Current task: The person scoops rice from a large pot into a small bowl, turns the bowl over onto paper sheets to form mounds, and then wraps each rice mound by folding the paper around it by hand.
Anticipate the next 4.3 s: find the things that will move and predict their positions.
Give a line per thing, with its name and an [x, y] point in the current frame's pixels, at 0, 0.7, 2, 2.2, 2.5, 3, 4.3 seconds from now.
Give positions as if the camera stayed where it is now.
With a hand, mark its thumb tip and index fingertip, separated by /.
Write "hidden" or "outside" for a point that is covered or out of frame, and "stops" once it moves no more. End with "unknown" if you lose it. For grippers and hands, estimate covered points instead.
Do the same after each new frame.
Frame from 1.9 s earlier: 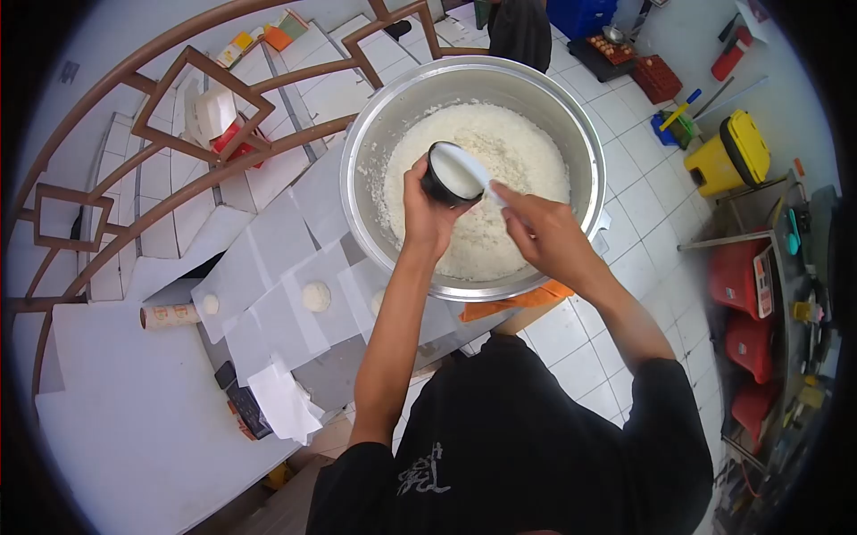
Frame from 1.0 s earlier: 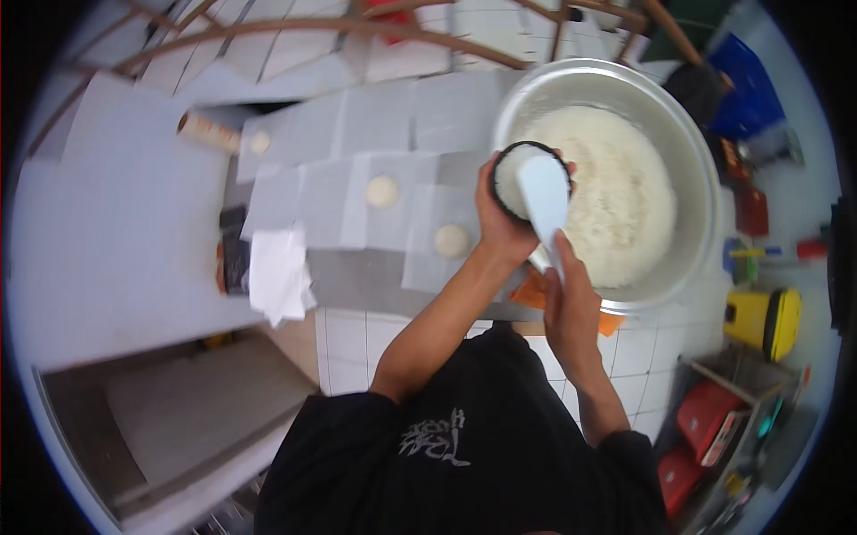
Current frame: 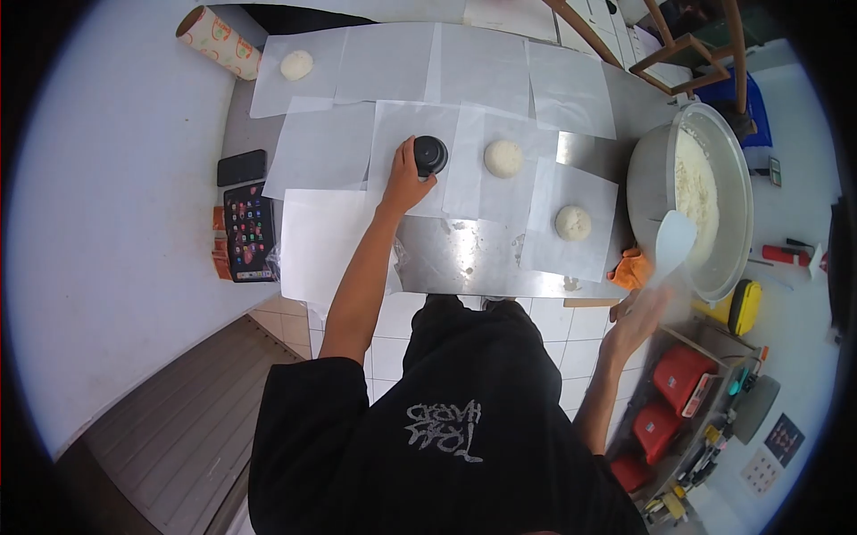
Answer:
small black bowl: [427, 155] [430, 115] [649, 259] [646, 243] [712, 213] [727, 211] [727, 198]
white plastic rice paddle: [671, 249] [698, 271] [684, 210] [683, 213] [709, 214] [764, 217] [739, 219]
left hand: [438, 171]/[415, 132] [448, 117]/[414, 86] [646, 234]/[646, 233] [641, 232]/[637, 222] [715, 200]/[708, 181] [732, 193]/[729, 188] [733, 178]/[726, 170]
right hand: [652, 289]/[653, 275] [682, 305]/[684, 293] [692, 213]/[690, 215] [693, 214]/[689, 215] [721, 215]/[715, 215] [776, 217]/[774, 221] [729, 246]/[736, 226]

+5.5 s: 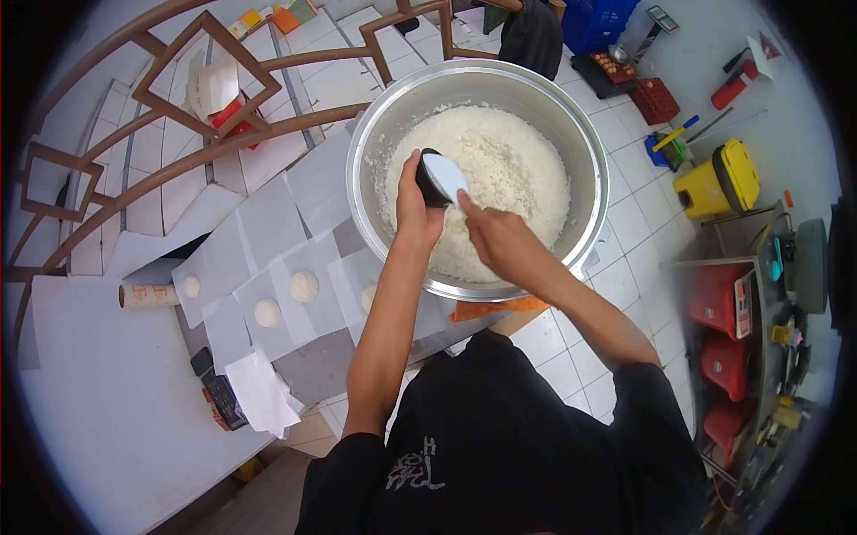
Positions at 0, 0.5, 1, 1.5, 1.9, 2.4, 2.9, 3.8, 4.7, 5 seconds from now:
small black bowl: [435, 179] [430, 180] [443, 179] [447, 185] [444, 186] [422, 185] [406, 194] [256, 358] [224, 333] [220, 333]
white plastic rice paddle: [450, 181] [503, 151] [457, 182] [471, 191] [462, 189] [487, 161] [486, 156] [293, 329] [270, 346] [281, 349]
left hand: [409, 148]/[434, 148] [398, 160]/[428, 151] [420, 150]/[441, 152] [421, 155]/[442, 151] [423, 159]/[445, 155] [385, 176]/[399, 160] [365, 188]/[393, 163] [241, 370]/[247, 348] [229, 336]/[214, 324] [222, 332]/[210, 319]
right hand: [472, 225]/[463, 194] [521, 182]/[515, 156] [481, 227]/[472, 194] [479, 227]/[476, 200] [486, 237]/[481, 202] [501, 204]/[501, 180] [514, 199]/[503, 190] [306, 342]/[315, 359] [279, 362]/[285, 371] [290, 370]/[298, 378]

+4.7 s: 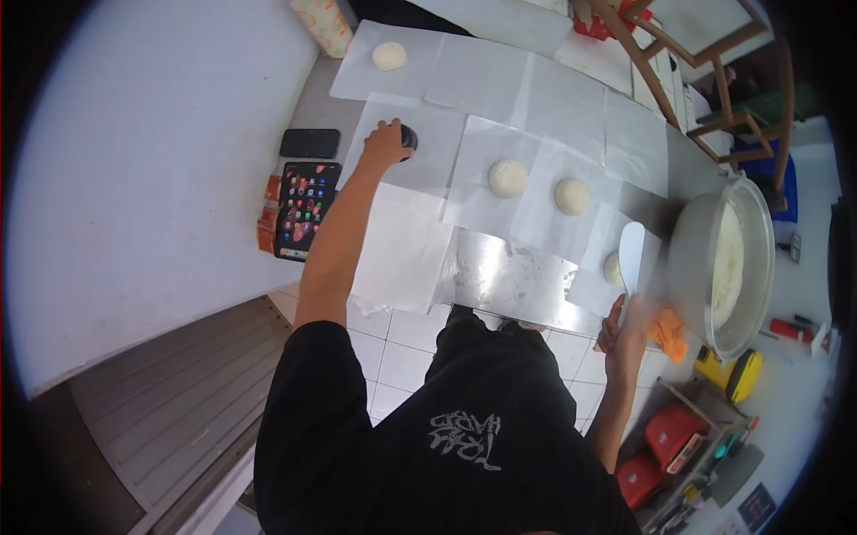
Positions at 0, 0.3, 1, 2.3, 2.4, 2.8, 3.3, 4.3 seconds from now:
small black bowl: [402, 140] [399, 136] [661, 287] [667, 285] [686, 281] [745, 253] [758, 254] [766, 259]
white plastic rice paddle: [629, 263] [654, 283] [758, 259] [722, 238] [722, 238] [729, 243] [775, 267] [769, 275]
left hand: [411, 151]/[395, 119] [410, 139]/[397, 110] [657, 265]/[668, 267] [666, 270]/[665, 266] [689, 267]/[684, 259] [751, 233]/[748, 232] [765, 234]/[765, 239] [778, 242]/[769, 239]
right hand: [642, 292]/[621, 298] [662, 314]/[640, 319] [771, 265]/[771, 263] [728, 233]/[723, 235] [728, 234]/[723, 235] [737, 242]/[731, 243] [785, 265]/[781, 267] [762, 290]/[761, 291]

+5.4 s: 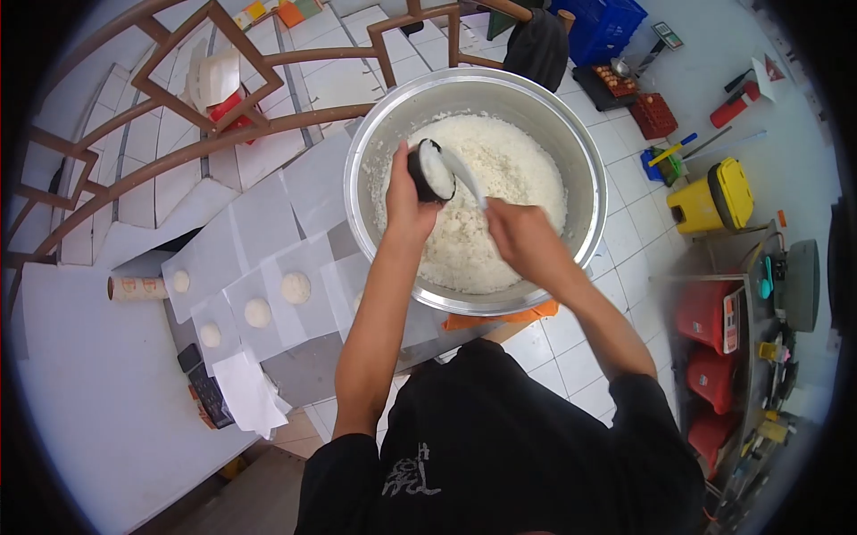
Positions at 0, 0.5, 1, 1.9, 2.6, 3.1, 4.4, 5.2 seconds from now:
small black bowl: [430, 171] [423, 183] [420, 183] [322, 342] [374, 231] [468, 172] [346, 235] [335, 277]
white plastic rice paddle: [465, 178] [446, 188] [471, 171] [471, 171] [473, 157] [488, 178] [462, 158] [435, 165]
left hand: [398, 139]/[412, 137] [400, 161]/[418, 153] [379, 173]/[394, 154] [299, 350]/[311, 317] [332, 223]/[357, 197] [446, 144]/[467, 148] [319, 240]/[335, 209] [308, 283]/[323, 244]
right hand: [491, 216]/[490, 210] [479, 230]/[472, 209] [487, 213]/[487, 194] [478, 166]/[485, 175] [489, 165]/[485, 179] [499, 220]/[499, 203] [479, 157]/[486, 154] [446, 165]/[454, 166]

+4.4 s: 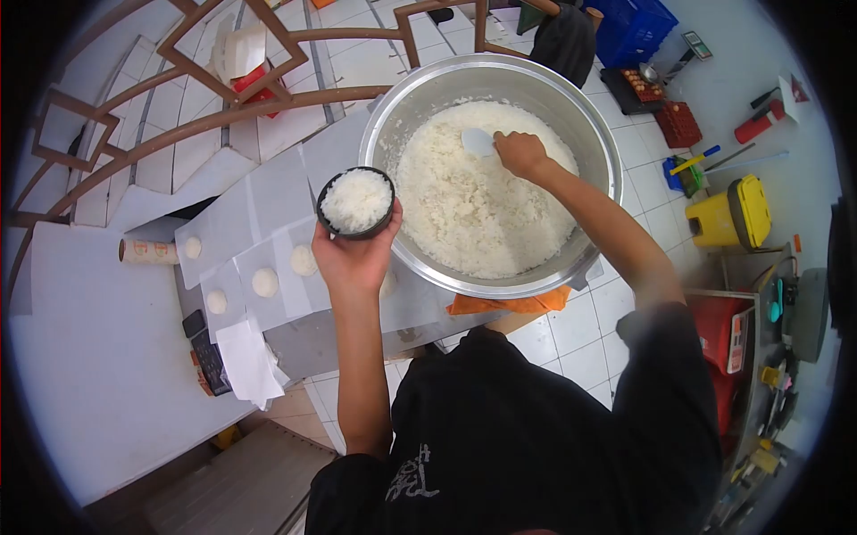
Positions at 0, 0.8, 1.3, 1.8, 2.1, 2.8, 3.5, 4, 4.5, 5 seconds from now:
small black bowl: [356, 203] [338, 244] [394, 193] [462, 168] [463, 176] [467, 179] [468, 179] [477, 183] [472, 183] [378, 224]
white plastic rice paddle: [481, 142] [453, 147] [488, 129] [477, 175] [514, 154] [512, 161] [495, 175] [510, 163] [486, 185] [499, 177]
left hand: [329, 206]/[347, 178] [313, 247]/[332, 209] [357, 190]/[384, 165] [430, 142]/[456, 137] [428, 142]/[459, 142] [433, 162]/[465, 156] [440, 147]/[474, 154] [445, 154]/[479, 159] [439, 158]/[463, 150] [349, 208]/[385, 181]
right hand: [497, 143]/[504, 141] [464, 147]/[472, 149] [510, 142]/[508, 157] [500, 225]/[497, 190] [536, 205]/[528, 167] [533, 206]/[529, 186] [528, 225]/[520, 185] [533, 220]/[523, 181] [503, 244]/[503, 207] [527, 215]/[505, 214]

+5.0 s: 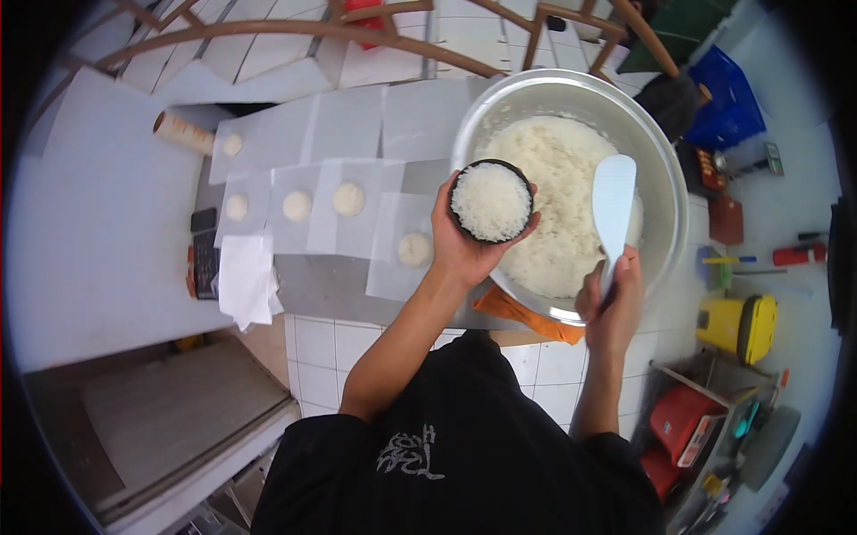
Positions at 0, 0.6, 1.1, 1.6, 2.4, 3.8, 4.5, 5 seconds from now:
small black bowl: [490, 202] [250, 196] [269, 134] [256, 132] [280, 134] [334, 230] [451, 259] [451, 257]
white plastic rice paddle: [613, 211] [339, 249] [322, 248] [318, 233] [318, 227] [567, 243] [626, 190] [648, 199]
left hand: [456, 171]/[503, 162] [239, 193]/[259, 182] [291, 131]/[282, 115] [252, 79]/[253, 86] [293, 108]/[294, 93] [314, 203]/[341, 216] [433, 233]/[458, 236] [429, 228]/[455, 230]
right hand: [623, 257]/[603, 247] [343, 269]/[334, 271] [317, 272]/[314, 267] [311, 250]/[312, 252] [311, 242]/[310, 246] [576, 279]/[593, 284] [605, 207]/[608, 203] [616, 202]/[616, 202]

